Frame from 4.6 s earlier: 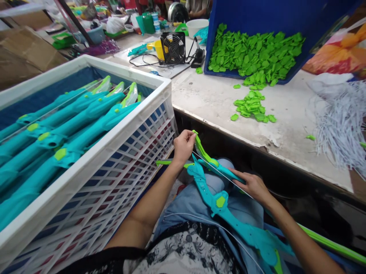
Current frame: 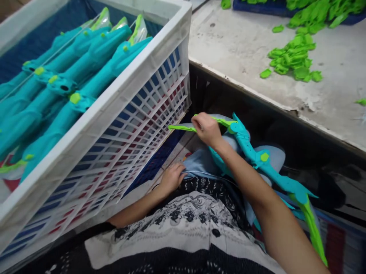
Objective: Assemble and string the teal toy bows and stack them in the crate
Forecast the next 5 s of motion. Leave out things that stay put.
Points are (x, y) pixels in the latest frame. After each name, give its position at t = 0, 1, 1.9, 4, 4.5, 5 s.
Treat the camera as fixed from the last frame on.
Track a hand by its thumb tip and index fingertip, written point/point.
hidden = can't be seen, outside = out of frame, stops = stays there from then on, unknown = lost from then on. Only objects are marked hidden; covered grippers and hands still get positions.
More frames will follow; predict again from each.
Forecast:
teal toy bow with green tips: (232, 174) (236, 181) (239, 191) (224, 175) (218, 167) (224, 173)
white bowstring: hidden (223, 199) (214, 184) (223, 163) (215, 163) (225, 178)
left hand: (186, 174)/(187, 171) (189, 148)/(196, 145) (187, 118)/(187, 119) (191, 109)/(196, 111) (182, 88)/(179, 95) (189, 91)/(185, 98)
right hand: (193, 121)/(190, 122) (192, 139)/(188, 127) (196, 139)/(195, 127) (205, 80)/(201, 86) (187, 97)/(185, 101) (190, 95)/(185, 84)

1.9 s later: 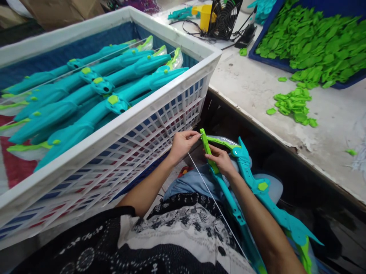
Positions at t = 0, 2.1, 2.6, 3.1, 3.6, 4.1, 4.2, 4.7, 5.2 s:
teal toy bow with green tips: (262, 187) (262, 187) (262, 187) (262, 187) (262, 187) (262, 187) (262, 187) (262, 187) (273, 188)
teal toy bow with green tips: (237, 217) (227, 196) (223, 186) (230, 193) (237, 202) (233, 207) (233, 208) (236, 218) (239, 213)
white bowstring: (216, 204) (231, 183) (227, 182) (237, 197) (238, 198) (225, 192) (223, 193) (224, 200) (228, 219)
left hand: (202, 135)/(202, 135) (209, 128)/(212, 131) (207, 111)/(201, 115) (212, 114)/(206, 119) (207, 120)/(208, 119) (210, 124)/(208, 127) (207, 124)/(207, 128) (206, 130)/(206, 133) (183, 137)/(181, 134)
right hand: (205, 155)/(204, 144) (225, 108)/(221, 111) (207, 118)/(205, 121) (210, 117)/(208, 108) (210, 118)/(206, 118) (211, 123)/(208, 125) (211, 125)/(207, 128) (210, 131)/(206, 133) (243, 165)/(246, 160)

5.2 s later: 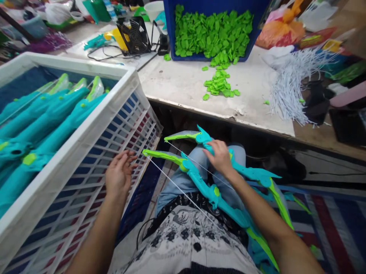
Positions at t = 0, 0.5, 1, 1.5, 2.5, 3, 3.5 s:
teal toy bow with green tips: (230, 158) (227, 162) (223, 179) (239, 180) (247, 168) outside outside
teal toy bow with green tips: (214, 195) (217, 199) (227, 193) (232, 192) (250, 177) outside outside
white bowstring: (192, 201) (192, 201) (243, 179) (252, 170) hidden hidden hidden
white bowstring: (206, 169) (220, 152) (221, 158) (231, 155) hidden hidden hidden
left hand: (134, 157)/(135, 154) (198, 187)/(188, 181) (216, 171)/(213, 179) (218, 170)/(228, 164) (233, 151)/(235, 152) outside outside
right hand: (202, 152)/(204, 147) (225, 166)/(221, 158) (221, 172)/(216, 168) (233, 149)/(230, 153) unknown

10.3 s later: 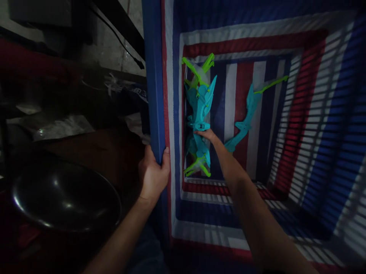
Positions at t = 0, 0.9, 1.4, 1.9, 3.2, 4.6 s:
teal toy bow with green tips: (196, 122) hidden hidden outside outside outside
teal toy bow with green tips: (191, 124) hidden hidden outside outside outside

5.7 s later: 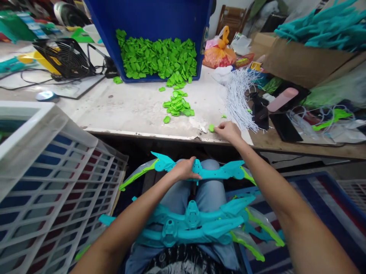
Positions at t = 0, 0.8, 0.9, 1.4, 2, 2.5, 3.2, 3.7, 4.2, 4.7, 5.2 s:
teal toy bow with green tips: (197, 170) (194, 174) (194, 174) (196, 173) (198, 174) (202, 176) (203, 176) (201, 175) (190, 170) (193, 170) (197, 173)
small green plastic cap: (212, 128) (197, 170) (197, 171) (198, 172) hidden hidden hidden hidden (190, 167) (193, 167) (197, 168)
small green plastic cap: (167, 119) (167, 119) (167, 119) (167, 119) (176, 122) (211, 129) (204, 179) (201, 182) hidden hidden hidden
white bowstring: hidden hidden hidden hidden hidden hidden hidden hidden hidden (242, 121) (259, 149)
left hand: (200, 180)/(196, 159) (199, 162)/(197, 167) (200, 164)/(197, 166) (200, 167)/(197, 163) (198, 178)/(198, 171) (207, 178)/(200, 174) (209, 170)/(202, 174) (207, 180)/(201, 174) (185, 176)/(196, 171) (196, 182)/(203, 171) (211, 191)/(217, 183)
right hand: (215, 129)/(217, 131) (197, 175)/(196, 172) (197, 174)/(196, 171) (198, 172)/(198, 163) (178, 119)/(175, 121) (212, 126)/(212, 122) (204, 182)/(202, 175) (200, 183)/(202, 168) (248, 127)/(248, 128) (245, 127)/(249, 123) (264, 160)/(264, 160)

